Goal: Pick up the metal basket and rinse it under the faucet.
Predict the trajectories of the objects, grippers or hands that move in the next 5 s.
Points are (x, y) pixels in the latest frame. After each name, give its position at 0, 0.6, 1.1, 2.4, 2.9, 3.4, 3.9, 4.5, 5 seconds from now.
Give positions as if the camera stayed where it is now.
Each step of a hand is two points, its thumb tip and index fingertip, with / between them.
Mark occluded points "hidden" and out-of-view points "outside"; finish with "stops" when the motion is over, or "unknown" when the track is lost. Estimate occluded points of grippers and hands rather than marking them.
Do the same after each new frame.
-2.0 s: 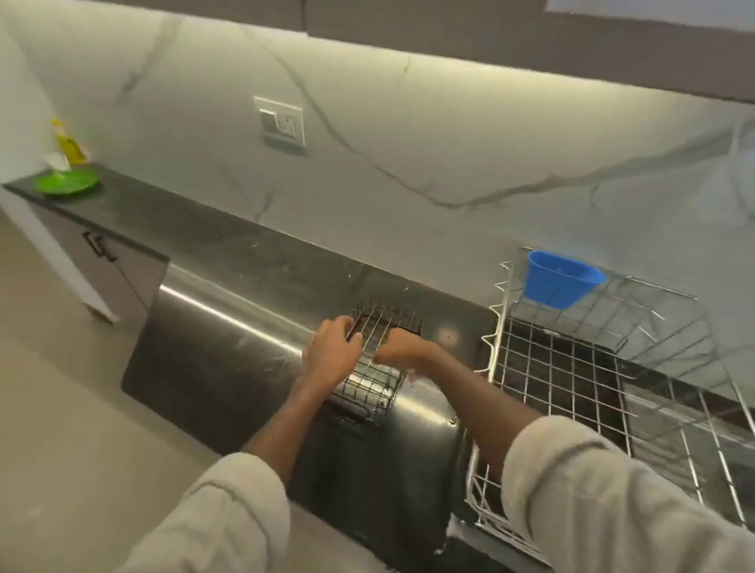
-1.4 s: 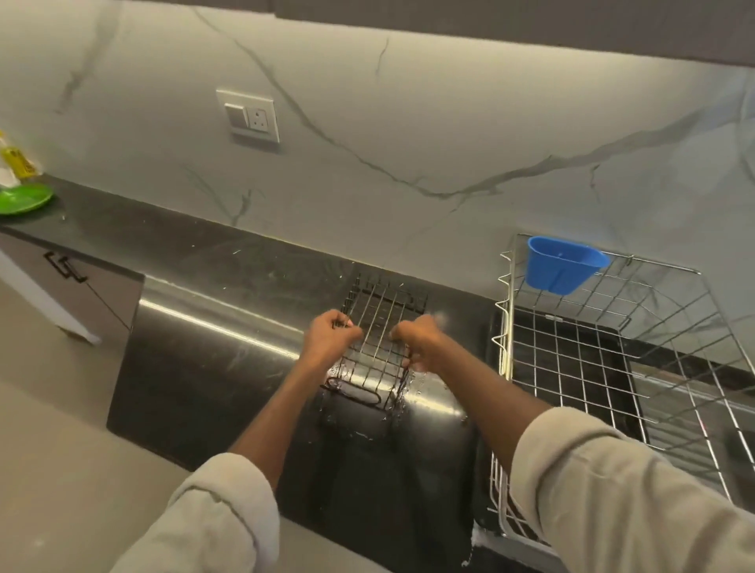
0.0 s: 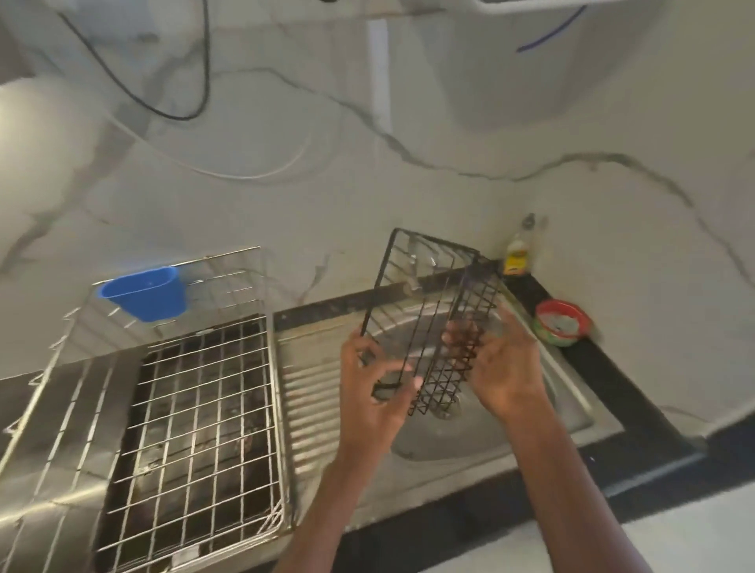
black wire basket: (427, 321) (454, 343) (457, 332) (443, 327) (425, 335) (457, 328) (420, 329) (452, 323) (457, 330)
left hand: (421, 380)/(409, 370) (411, 309)/(421, 316) (429, 312)/(428, 312) (404, 335)/(403, 323) (410, 350)/(400, 320) (433, 319)/(429, 300) (394, 330)/(390, 303) (427, 308)/(429, 296) (417, 323)/(423, 309)
right hand: (498, 305)/(461, 319) (494, 327)/(484, 335) (486, 294)/(480, 284) (458, 325)/(450, 315) (455, 317)/(447, 317) (476, 323)/(470, 288) (438, 313)/(429, 288) (476, 329)/(466, 290) (465, 321)/(473, 303)

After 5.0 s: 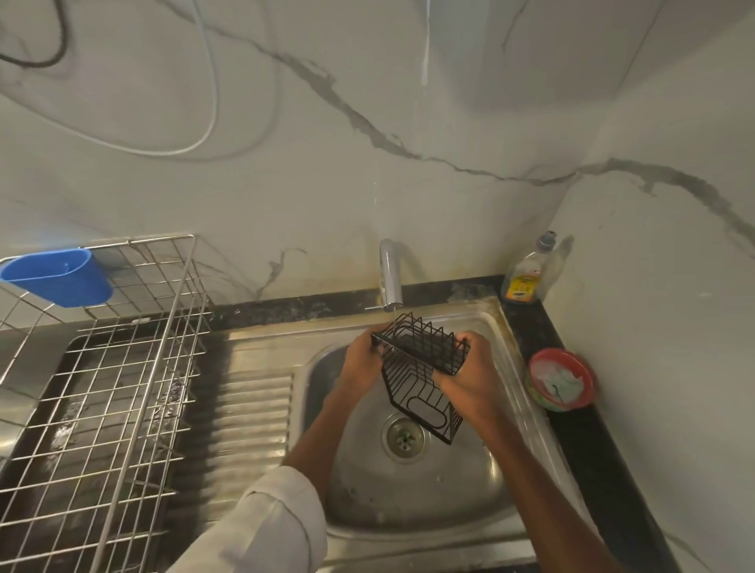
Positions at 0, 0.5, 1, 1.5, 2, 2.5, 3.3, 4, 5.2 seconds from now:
black wire basket: (421, 373) (419, 377) (370, 372) (356, 368) (371, 371) (417, 370) (396, 374) (378, 367) (422, 367)
left hand: (378, 351)/(390, 335) (383, 355)/(393, 335) (339, 384)/(335, 342) (348, 384)/(315, 345) (336, 371)/(337, 336) (383, 344)/(395, 320) (354, 368)/(360, 340) (343, 378)/(337, 340) (382, 387)/(384, 389)
right hand: (427, 371)/(446, 345) (433, 380)/(445, 347) (403, 355)/(385, 311) (384, 333)/(365, 312) (417, 377)/(399, 318) (443, 380)/(450, 330) (426, 372)/(416, 318) (411, 361)/(396, 313) (440, 391)/(465, 354)

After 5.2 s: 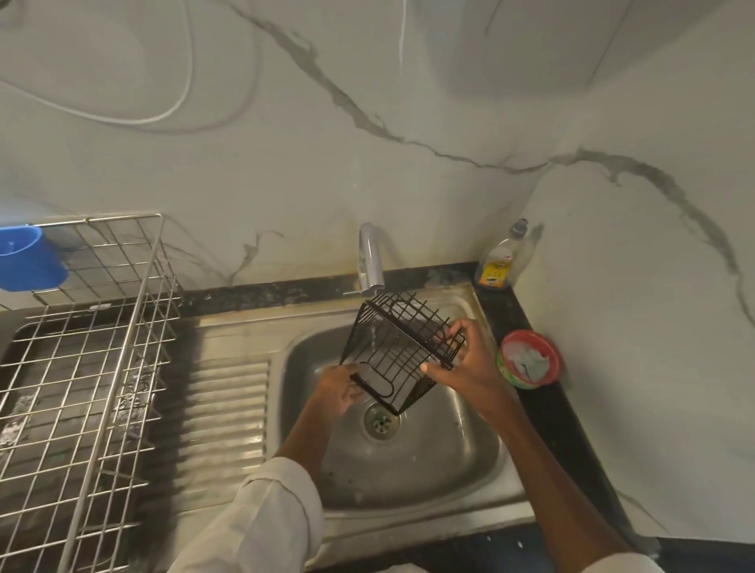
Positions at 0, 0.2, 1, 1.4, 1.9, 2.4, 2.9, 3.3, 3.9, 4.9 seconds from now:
black wire basket: (401, 350) (401, 353) (422, 356) (355, 353) (314, 360) (302, 339) (369, 352) (409, 358) (414, 371) (402, 394)
left hand: (361, 371)/(362, 373) (348, 366)/(354, 364) (366, 353)/(365, 336) (310, 410)/(298, 379) (272, 421)/(255, 404) (260, 401)/(241, 388) (303, 369)/(306, 351) (336, 300)/(341, 307) (341, 332)/(349, 349) (322, 381)/(336, 369)
right hand: (421, 371)/(445, 335) (433, 381)/(454, 337) (460, 381)/(477, 341) (426, 353)/(407, 317) (366, 333)/(358, 320) (360, 317)/(350, 304) (420, 372)/(417, 326) (423, 366)/(439, 333) (436, 383)/(445, 333) (476, 361)/(456, 372)

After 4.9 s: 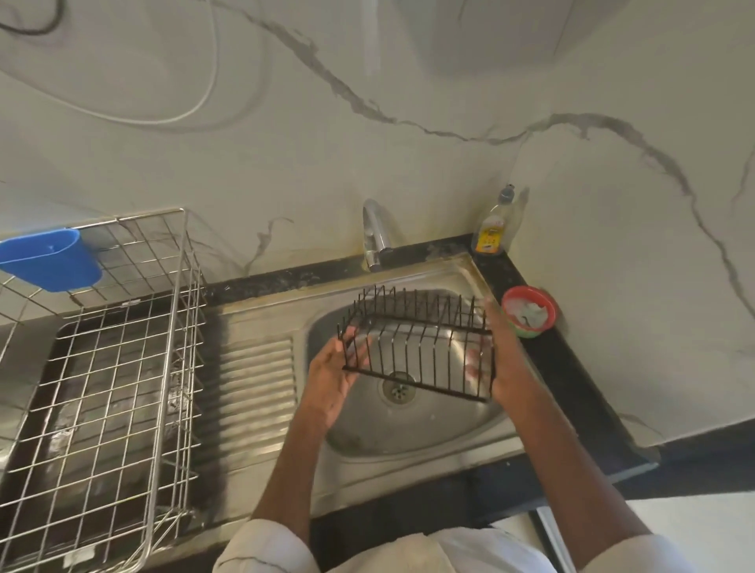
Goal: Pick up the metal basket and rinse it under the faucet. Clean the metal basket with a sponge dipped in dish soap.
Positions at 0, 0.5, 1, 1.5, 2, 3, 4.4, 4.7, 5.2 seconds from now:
black wire basket: (418, 343) (424, 334) (426, 327) (452, 314) (456, 317) (447, 330) (410, 346) (399, 348) (385, 347)
small pale green sponge: (528, 313) (528, 313) (528, 313) (523, 310) (512, 311) (530, 298) (424, 309) (411, 306) (380, 315)
left hand: (345, 339)/(356, 331) (343, 336)/(363, 333) (347, 324)/(374, 323) (442, 312)/(441, 288) (451, 311)/(448, 288) (432, 301)/(442, 295) (365, 311)/(405, 316) (353, 313)/(395, 315) (335, 311)/(386, 311)
right hand: (480, 301)/(463, 319) (495, 317)/(485, 319) (485, 315)/(472, 324) (535, 309)/(543, 304) (514, 315)/(520, 307) (534, 296)/(531, 289) (433, 325)/(424, 300) (421, 322)/(414, 301) (377, 309)/(376, 302)

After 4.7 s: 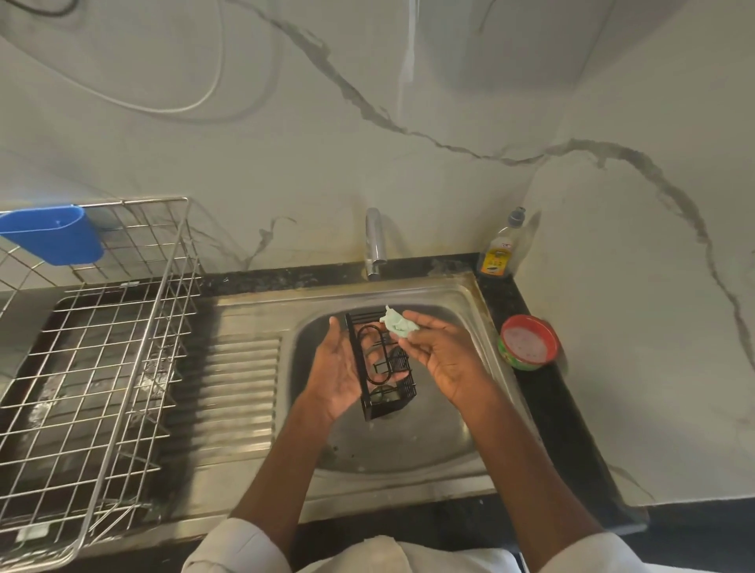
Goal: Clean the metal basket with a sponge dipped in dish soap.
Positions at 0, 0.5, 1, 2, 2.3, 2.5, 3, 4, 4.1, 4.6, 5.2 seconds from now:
black wire basket: (381, 364) (366, 362) (374, 360) (368, 356) (370, 355) (370, 350) (372, 356) (378, 364) (378, 360) (362, 345) (367, 351)
small pale green sponge: (399, 323) (363, 327) (361, 307) (355, 337) (360, 318) (362, 303) (379, 304) (364, 307) (353, 323) (376, 356) (378, 319)
left hand: (338, 322)/(382, 329) (319, 318)/(373, 324) (317, 313)/(378, 319) (328, 317)/(366, 305) (327, 318)/(362, 304) (327, 315)/(374, 310) (342, 312)/(368, 304) (361, 330)/(391, 338) (361, 325)/(392, 330) (330, 313)/(382, 317) (330, 316)/(381, 327)
right hand: (406, 340)/(402, 317) (361, 322)/(362, 314) (368, 310)/(363, 297) (365, 334)/(356, 323) (358, 319)/(355, 307) (355, 306)/(352, 296) (384, 306)/(375, 291) (370, 317)/(369, 303) (377, 319)/(373, 303) (386, 355)/(379, 340) (386, 318)/(377, 307)

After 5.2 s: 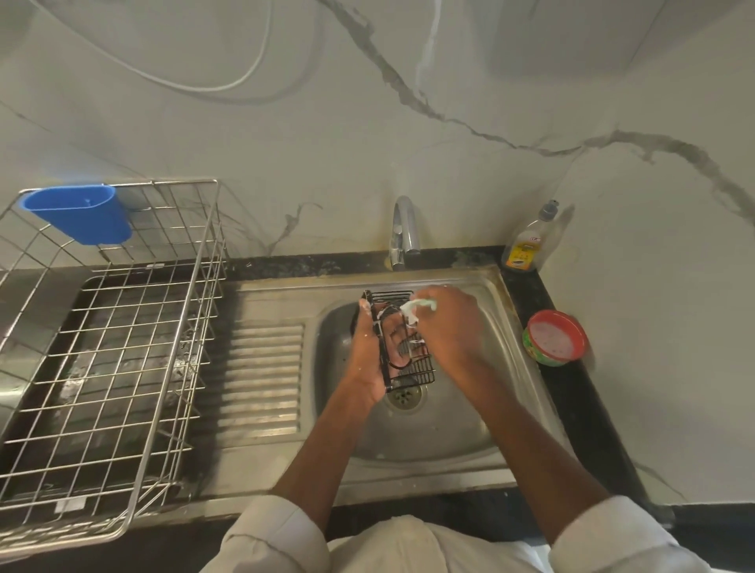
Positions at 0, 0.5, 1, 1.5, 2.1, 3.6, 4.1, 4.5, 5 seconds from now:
black wire basket: (398, 341) (390, 344) (376, 330) (374, 334) (370, 340) (392, 339) (410, 344) (405, 352) (409, 354)
small pale green sponge: (415, 310) (381, 318) (393, 351) (384, 333) (415, 336) (411, 320) (430, 298) (403, 303) (405, 297)
left hand: (362, 304)/(411, 318) (373, 311)/(405, 318) (358, 303)/(394, 307) (351, 306)/(383, 308) (328, 304)/(358, 309) (362, 304)/(415, 313) (378, 307)/(429, 326) (384, 307)/(425, 323) (388, 307)/(421, 326)
right hand: (420, 308)/(410, 297) (383, 329)/(373, 319) (396, 348)/(388, 333) (386, 342)/(374, 331) (404, 339)/(396, 323) (420, 320)/(410, 308) (431, 303)/(417, 291) (420, 300)/(409, 286) (416, 304)/(405, 291)

